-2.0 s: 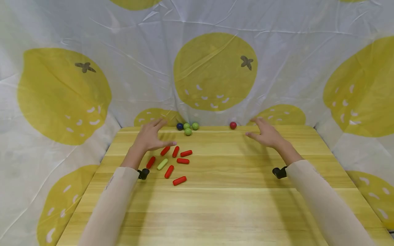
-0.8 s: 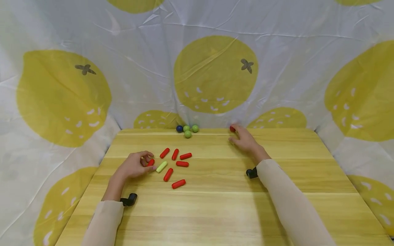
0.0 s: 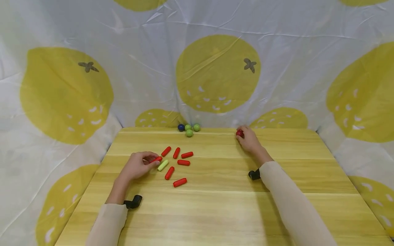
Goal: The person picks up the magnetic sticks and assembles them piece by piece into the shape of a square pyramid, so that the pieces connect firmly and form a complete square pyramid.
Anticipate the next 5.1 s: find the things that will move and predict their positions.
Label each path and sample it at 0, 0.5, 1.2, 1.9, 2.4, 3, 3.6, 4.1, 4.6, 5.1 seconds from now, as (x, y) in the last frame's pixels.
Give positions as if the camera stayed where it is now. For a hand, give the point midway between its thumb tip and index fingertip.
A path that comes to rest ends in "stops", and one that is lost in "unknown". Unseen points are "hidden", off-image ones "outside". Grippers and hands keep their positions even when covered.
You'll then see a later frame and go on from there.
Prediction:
red magnetic ball: (239, 133) (242, 142) (233, 152) (225, 156) (225, 157) (226, 159) stops
red magnetic stick: (156, 160) (167, 156) (193, 156) (210, 156) (214, 157) (217, 159) stops
left hand: (155, 161) (166, 158) (190, 158) (206, 157) (210, 157) (210, 160) (186, 138) (180, 128) (179, 130) (175, 133)
right hand: (233, 133) (237, 142) (227, 151) (220, 156) (217, 157) (216, 160) stops

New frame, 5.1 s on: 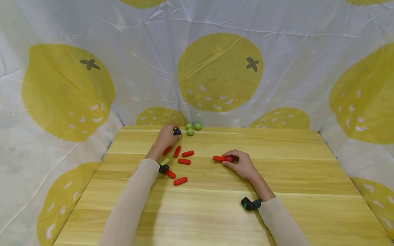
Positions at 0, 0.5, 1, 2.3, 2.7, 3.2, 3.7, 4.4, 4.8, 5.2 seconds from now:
red magnetic ball: (230, 159) (230, 159) (229, 159) hidden hidden (235, 178) (234, 178) (227, 178) stops
red magnetic stick: (219, 159) (219, 159) (219, 159) (221, 164) (224, 165) (229, 169) (230, 170) (227, 168) stops
blue magnetic ball: (177, 132) (187, 143) (202, 156) (211, 161) (216, 160) (221, 159) stops
red magnetic stick: (168, 150) (168, 150) (168, 150) (168, 150) (168, 150) (167, 149) (167, 148) (184, 150) (200, 155) (209, 160)
left hand: (175, 132) (185, 144) (199, 158) (209, 162) (200, 155) (169, 144) (164, 149) (181, 152) (196, 157) (206, 161)

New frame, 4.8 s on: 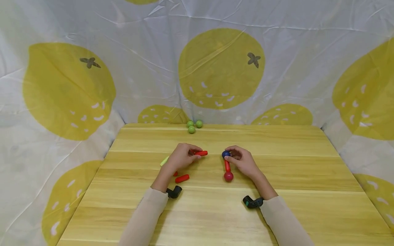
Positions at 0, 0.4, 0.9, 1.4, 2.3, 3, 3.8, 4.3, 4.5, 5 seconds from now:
red magnetic ball: (228, 176) (228, 177) (227, 179) (229, 180) (230, 181) (231, 181) (231, 180) (230, 181) (230, 181) (230, 187)
red magnetic stick: (227, 166) (227, 167) (226, 169) (228, 172) (229, 172) (229, 172) (230, 171) (229, 172) (230, 172) (230, 177)
blue magnetic ball: (226, 154) (225, 155) (225, 156) (227, 159) (228, 159) (229, 159) (229, 158) (229, 159) (229, 159) (231, 162)
red magnetic stick: (201, 153) (210, 157) (215, 157) (216, 159) (217, 159) (218, 159) (217, 159) (218, 159) (218, 159) (219, 163)
green magnetic ball: (191, 129) (191, 129) (191, 129) (191, 129) (190, 130) (191, 131) (199, 147) (206, 159) (207, 159) (210, 162)
left hand: (198, 155) (207, 158) (210, 158) (211, 160) (190, 130) (190, 132) (197, 148) (203, 160) (205, 161) (208, 163)
right hand: (222, 154) (221, 155) (220, 157) (214, 160) stops

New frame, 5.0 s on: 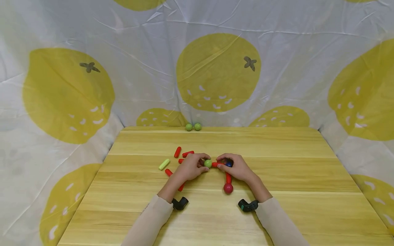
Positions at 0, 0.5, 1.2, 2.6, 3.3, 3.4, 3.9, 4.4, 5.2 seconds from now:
red magnetic ball: (228, 189) (224, 192) (220, 190) (207, 183) (204, 183) (204, 182) stops
red magnetic stick: (228, 178) (228, 182) (229, 183) (219, 182) (216, 182) stops
blue magnetic ball: (229, 164) (232, 170) (236, 178) (230, 180) (227, 181) stops
red magnetic stick: (217, 165) (222, 166) (226, 165) (228, 170) (226, 171) stops
green magnetic ball: (208, 163) (211, 162) (221, 161) (225, 159) stops
light green magnetic stick: (164, 164) (164, 164) (165, 163) (201, 157) (214, 160) stops
left hand: (206, 165) (205, 163) (163, 163) (196, 160) (209, 162) (209, 161) (208, 160) (204, 158) (185, 132)
right hand: (213, 164) (212, 164) (217, 160) (220, 159) (219, 159) (219, 159) (213, 162) stops

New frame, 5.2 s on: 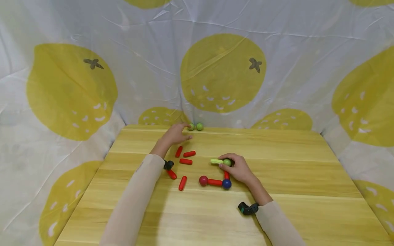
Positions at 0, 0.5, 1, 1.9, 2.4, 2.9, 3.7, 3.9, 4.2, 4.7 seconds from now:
green magnetic ball: (191, 127) (190, 129) (189, 134) (200, 158) (206, 161) stops
red magnetic stick: (179, 152) (179, 152) (179, 152) (179, 152) (179, 152) (179, 152) (179, 151) (179, 150) (179, 150) (193, 161)
left hand: (187, 132) (190, 131) (187, 135) (198, 161) (204, 163) (204, 164) (176, 148) (177, 150) (176, 151) (190, 161)

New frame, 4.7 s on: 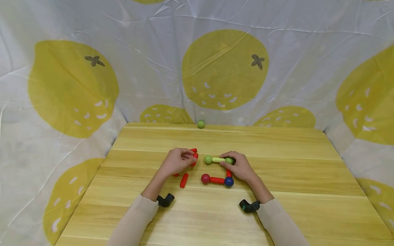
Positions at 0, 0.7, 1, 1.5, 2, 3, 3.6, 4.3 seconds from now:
red magnetic stick: (195, 159) (205, 168) (206, 168) (208, 169) (207, 169) (208, 166) stops
red magnetic stick: (176, 174) (176, 174) (176, 174) (176, 174) (176, 174) (172, 172) (172, 171) (194, 164)
left hand: (191, 159) (202, 167) (203, 167) (204, 167) (203, 167) (172, 171) (170, 173) (190, 167)
right hand: (216, 161) (216, 161) (216, 161) (217, 160) (224, 169) stops

